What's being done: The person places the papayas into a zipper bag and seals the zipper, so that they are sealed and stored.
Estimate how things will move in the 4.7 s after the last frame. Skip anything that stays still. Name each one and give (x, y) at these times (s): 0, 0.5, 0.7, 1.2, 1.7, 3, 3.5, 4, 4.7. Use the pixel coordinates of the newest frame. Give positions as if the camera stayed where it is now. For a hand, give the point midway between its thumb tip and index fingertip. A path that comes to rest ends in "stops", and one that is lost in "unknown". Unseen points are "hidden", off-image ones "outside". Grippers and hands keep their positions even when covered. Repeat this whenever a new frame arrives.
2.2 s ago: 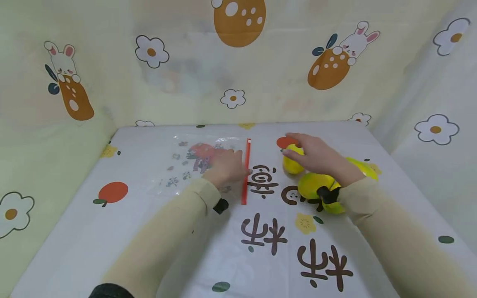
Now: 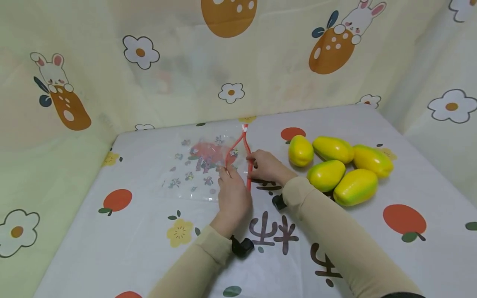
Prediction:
yellow papaya: (373, 161) (373, 161) (373, 161) (373, 161) (373, 161) (367, 162) (378, 155) (330, 126) (265, 150)
right hand: (255, 166) (254, 167) (254, 167) (253, 167) (255, 164) (375, 156) (390, 150) (342, 124) (277, 148)

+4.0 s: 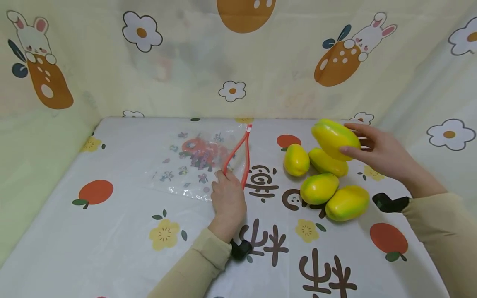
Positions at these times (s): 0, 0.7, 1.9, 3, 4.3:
yellow papaya: (335, 139) (266, 155) (247, 157) (233, 155) (233, 155)
right hand: (345, 138) (276, 155) (263, 155) (265, 154) (344, 156)

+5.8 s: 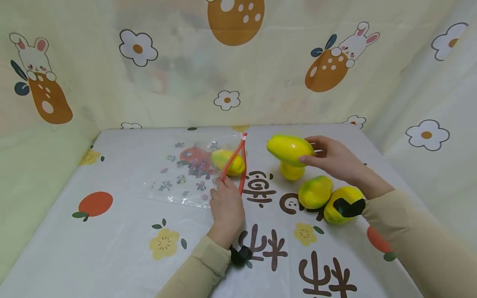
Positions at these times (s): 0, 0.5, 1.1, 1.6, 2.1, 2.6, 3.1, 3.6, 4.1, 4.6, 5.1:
yellow papaya: (290, 150) (264, 171) (256, 166) (248, 163) (239, 160) (227, 157) (217, 159) (228, 160) stops
right hand: (306, 149) (279, 167) (272, 163) (265, 163) (259, 160) (251, 158) (247, 155) (284, 141) (340, 145) (355, 179) (358, 189)

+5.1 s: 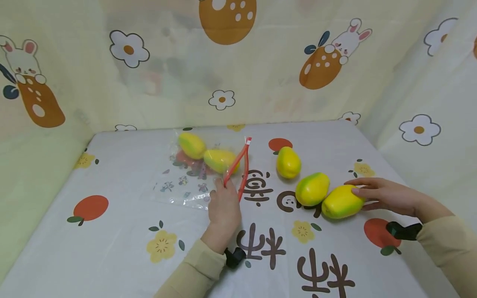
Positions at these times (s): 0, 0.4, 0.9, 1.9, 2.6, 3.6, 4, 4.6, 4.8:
yellow papaya: (343, 201) (351, 201) (349, 168) (248, 177) (239, 178) (223, 175) (204, 172) stops
left hand: (237, 188) (236, 187) (235, 185) (236, 183) (235, 182) (233, 177) stops
right hand: (353, 186) (366, 190) (365, 163) (264, 173) (252, 175) (245, 175) (246, 175) (315, 161) (316, 177)

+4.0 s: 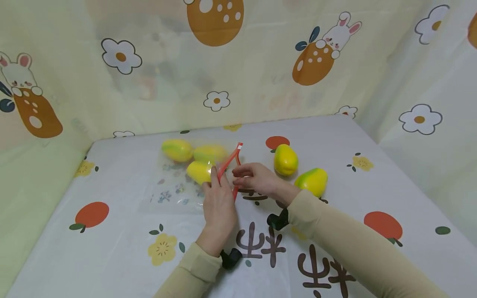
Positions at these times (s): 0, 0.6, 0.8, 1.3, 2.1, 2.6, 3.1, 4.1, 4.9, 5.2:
yellow papaya: (312, 182) (312, 182) (312, 182) (306, 187) (307, 189) (312, 184) (305, 164) (247, 171) (240, 176) (225, 179)
right hand: (242, 175) (311, 157) (312, 173) (308, 197) (310, 193) (317, 184) (322, 157) (268, 160) (258, 172) (247, 175)

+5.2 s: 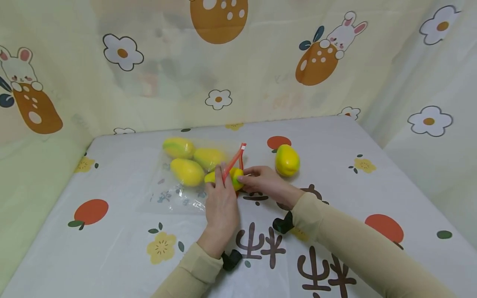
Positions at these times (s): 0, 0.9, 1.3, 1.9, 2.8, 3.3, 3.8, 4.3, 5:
yellow papaya: (226, 179) (202, 176) stops
yellow papaya: (287, 161) (287, 161) (287, 161) (286, 160) (294, 159) (269, 175) (248, 187) (243, 191) (243, 186)
right hand: (248, 175) (292, 167) (312, 150) (291, 155) (307, 159) (288, 171) (267, 179) (260, 184) (260, 180)

